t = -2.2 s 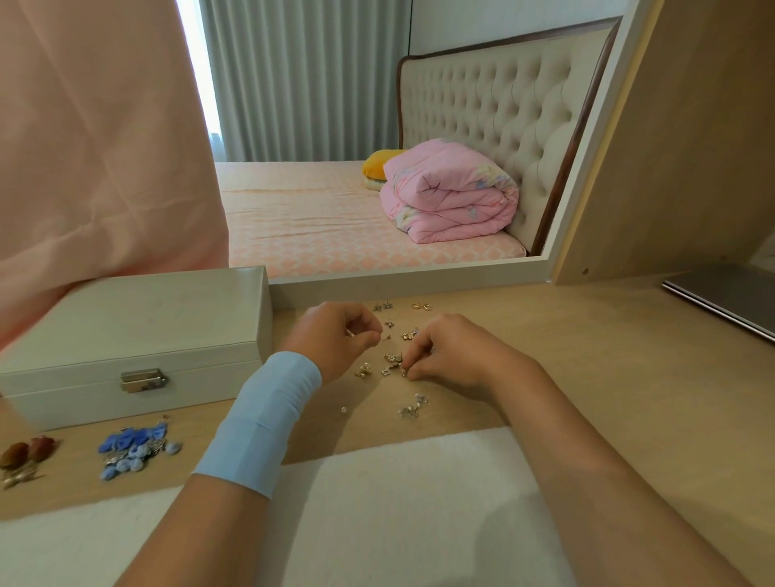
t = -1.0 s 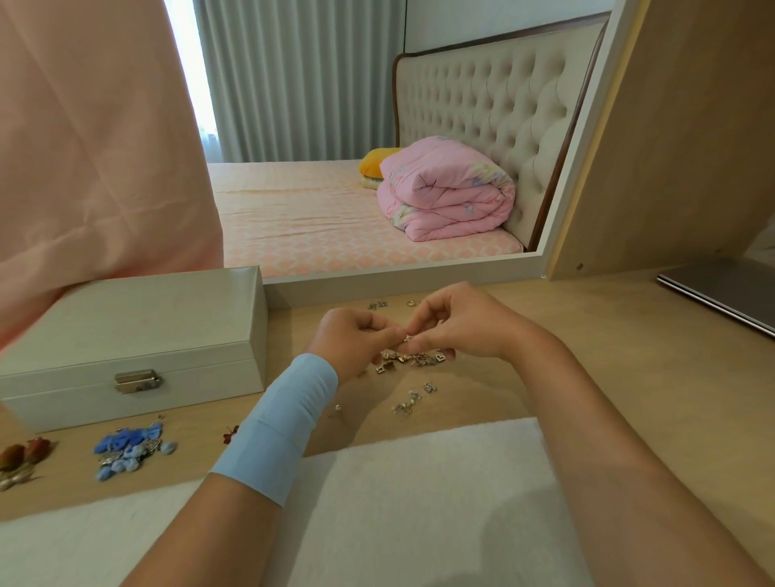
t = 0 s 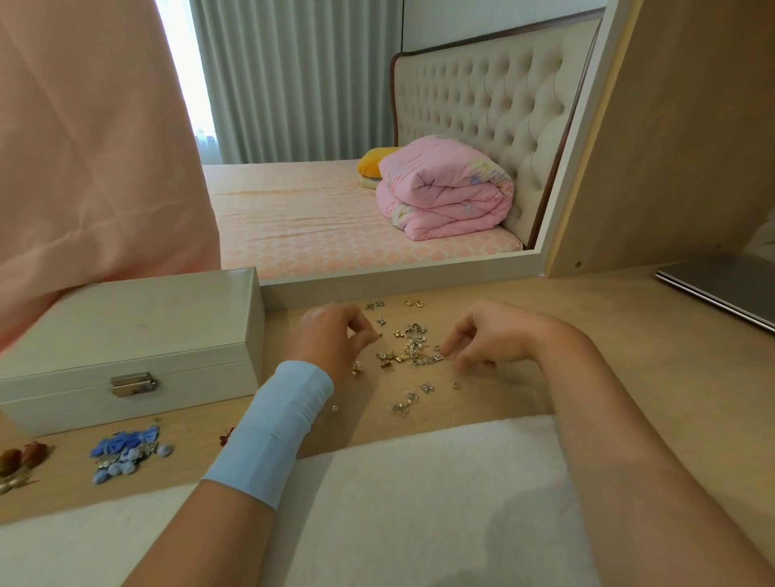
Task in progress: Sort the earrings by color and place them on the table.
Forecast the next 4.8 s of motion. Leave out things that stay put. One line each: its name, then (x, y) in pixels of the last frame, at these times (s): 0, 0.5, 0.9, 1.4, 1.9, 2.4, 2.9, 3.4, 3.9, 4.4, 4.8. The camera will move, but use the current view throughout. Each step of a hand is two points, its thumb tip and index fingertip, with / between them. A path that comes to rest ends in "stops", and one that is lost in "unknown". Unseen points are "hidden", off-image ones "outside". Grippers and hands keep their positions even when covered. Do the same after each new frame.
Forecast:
square silver stud earring: (443, 355) (403, 311) (463, 378) stops
silver hoop earring: (414, 330) (414, 330) (414, 330) (423, 336) (432, 342) (323, 372) (231, 466) (225, 469) (225, 469) (224, 449) (235, 446)
silver hoop earring: hidden (439, 353) (439, 353) (439, 353) (443, 350) (352, 348) (255, 451) (271, 454) (256, 454) (241, 447) (248, 445)
left hand: (375, 328)/(370, 337) (408, 296)/(394, 316) (429, 367)/(431, 364) (447, 346)/(442, 342) (441, 333)/(439, 335) (320, 362)/(321, 377) (221, 461)/(214, 468) (227, 418)/(234, 412) (218, 447)/(227, 431) (214, 438)/(223, 431) (228, 443)/(236, 420)
right hand: (457, 369)/(443, 359) (402, 323)/(398, 313) (465, 384)/(460, 371) (452, 337)/(438, 337) (441, 353)/(440, 350) (352, 348)/(349, 343) (258, 449)/(252, 450) (234, 429)/(240, 420) (245, 446)/(240, 449) (239, 450)/(228, 459) (240, 447)/(233, 454)

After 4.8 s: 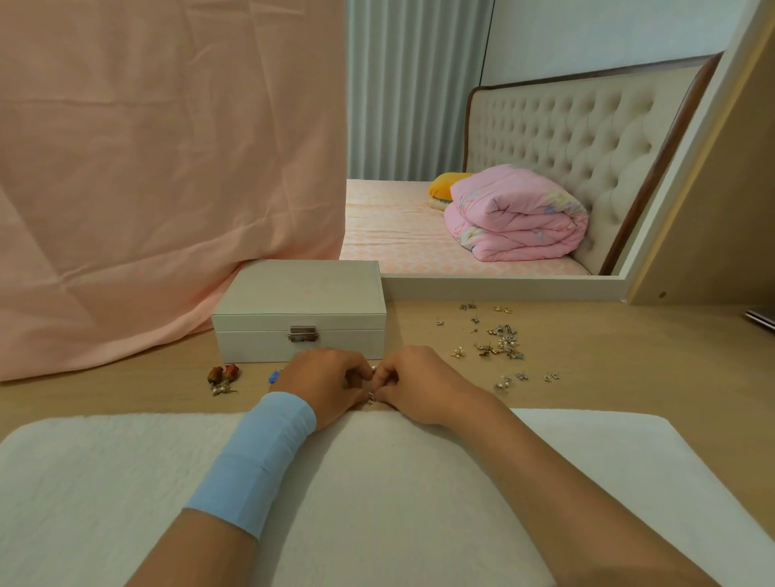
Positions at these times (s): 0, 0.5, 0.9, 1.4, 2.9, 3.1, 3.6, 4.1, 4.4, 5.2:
silver hoop earring: (368, 395) (359, 399) (353, 403) (353, 403) hidden hidden hidden hidden hidden hidden
silver crystal hook earring: hidden hidden (498, 331) (502, 318) (435, 398) stops
silver crystal hook earring: hidden hidden (507, 329) (513, 309) (449, 400) stops
gold beaded earring: hidden hidden hidden hidden hidden hidden hidden (483, 347) (483, 347) (458, 342)
left hand: (371, 388)/(373, 373) (476, 327)/(481, 324) (503, 317)/(499, 314) (504, 318)/(502, 318) (443, 388)/(438, 382) (446, 380)/(441, 382) (487, 313)/(491, 311) (498, 326)/(497, 326) (481, 305)/(480, 308) (456, 336)/(460, 336)
right hand: (377, 393)/(372, 398) (504, 312)/(501, 308) (507, 322)/(502, 320) (515, 309)/(514, 312) (448, 394)/(444, 391) (455, 377)/(454, 380) (511, 316)/(505, 309) (508, 322)/(504, 321) (500, 340)/(495, 332) (493, 306)/(494, 308)

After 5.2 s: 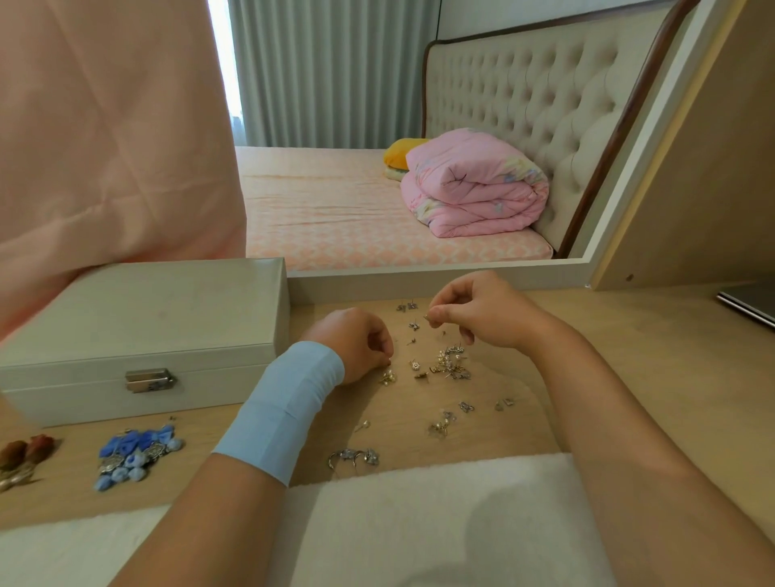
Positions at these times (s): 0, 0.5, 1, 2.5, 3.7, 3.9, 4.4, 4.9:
gold beaded earring: (387, 362) hidden hidden (359, 361) stops
dark square stud earring: (420, 375) (420, 375) (435, 370) (409, 353) stops
dark square stud earring: hidden hidden hidden (412, 322) (396, 347) hidden hidden hidden
left hand: (385, 354)/(388, 355) (408, 353)/(411, 350) (421, 339)/(421, 346) (403, 314)/(405, 308) (395, 340)/(397, 337) (394, 335)/(399, 329) (407, 346)/(400, 343) (405, 344)/(397, 347)
right hand: (430, 313)/(431, 316) (411, 348)/(413, 351) (432, 366)/(431, 358) (414, 320)/(416, 316) (403, 349)/(401, 342) (415, 327)/(413, 322) (418, 369)/(418, 359) (412, 358)/(412, 347)

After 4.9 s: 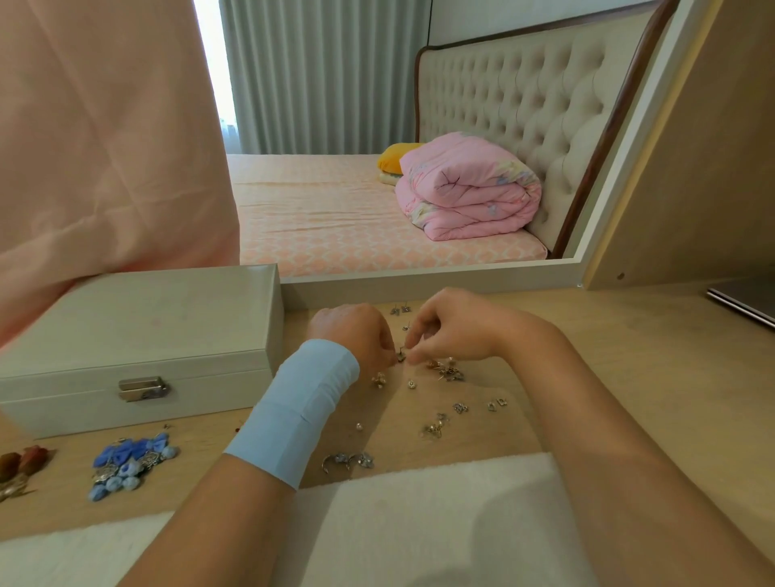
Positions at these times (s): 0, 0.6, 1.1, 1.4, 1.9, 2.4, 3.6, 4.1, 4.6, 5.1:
left hand: (398, 347)/(390, 350) (423, 290)/(424, 298) (443, 321)/(443, 319) (446, 314)/(449, 314) (432, 328)/(438, 326) (450, 327)/(448, 334) (346, 303)/(353, 307) (329, 319)/(342, 322) (315, 286)/(345, 266) (369, 348)/(381, 346)
right hand: (405, 360)/(405, 350) (430, 299)/(428, 299) (470, 325)/(466, 328) (455, 324)/(452, 327) (451, 352)/(448, 343) (469, 333)/(466, 335) (418, 336)/(411, 337) (387, 318)/(383, 322) (383, 324)/(371, 317) (423, 353)/(413, 349)

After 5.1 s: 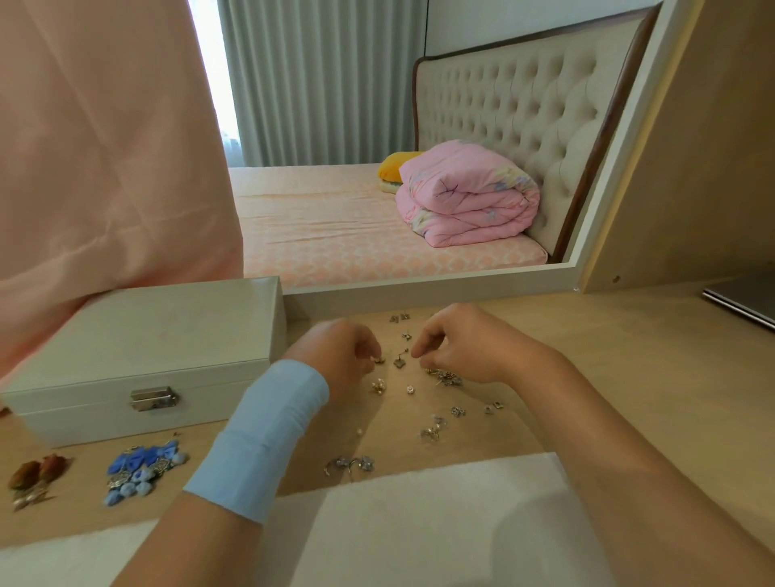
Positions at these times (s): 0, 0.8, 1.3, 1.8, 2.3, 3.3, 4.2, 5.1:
gold pearl earring: (428, 365) (428, 365) (428, 365) (425, 350) (436, 321) (367, 331) (337, 368) hidden
left hand: (368, 355)/(380, 353) (358, 373)/(369, 368) (422, 382)/(420, 374) (419, 366)/(425, 356) (416, 388)/(432, 380) (364, 336)/(376, 324) (333, 345)/(336, 339) (384, 382)/(385, 379)
right hand: (421, 359)/(411, 356) (348, 335)/(351, 334) (433, 353)/(429, 353) (422, 341)/(425, 350) (429, 310)/(428, 319) (369, 337)/(377, 323) (342, 392)/(341, 384) (430, 387)/(422, 379)

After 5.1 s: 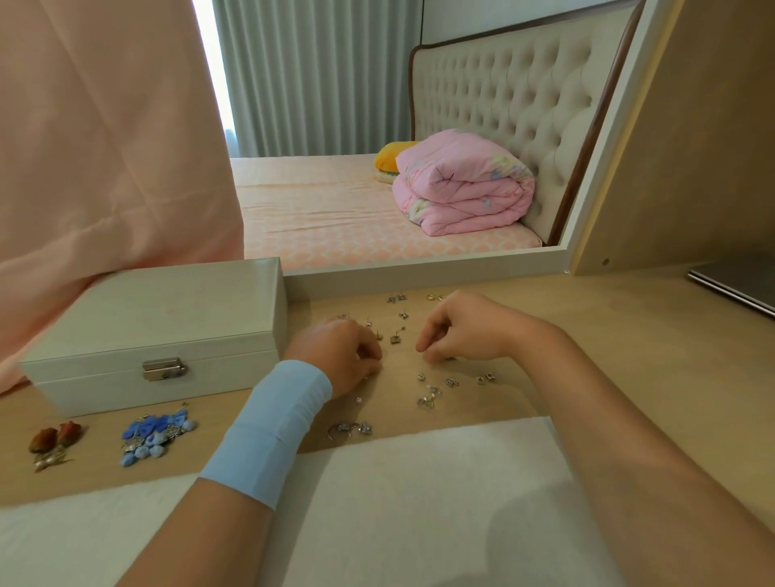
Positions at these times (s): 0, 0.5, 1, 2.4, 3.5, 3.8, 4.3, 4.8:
small pearl stud earring: (426, 356) (445, 340) (408, 346) (367, 342) hidden hidden hidden hidden
left hand: (382, 356)/(383, 353) (431, 359)/(427, 358) (405, 344)/(405, 345) (367, 343)/(363, 342) (371, 369)/(378, 357) (432, 336)/(436, 332) (435, 344)/(442, 337) (441, 333)/(442, 338)
right hand: (425, 359)/(418, 352) (443, 334)/(436, 325) (412, 360)/(404, 344) (360, 332)/(372, 356) (404, 332)/(396, 320) (454, 346)/(444, 335) (446, 329)/(441, 330) (450, 325)/(446, 322)

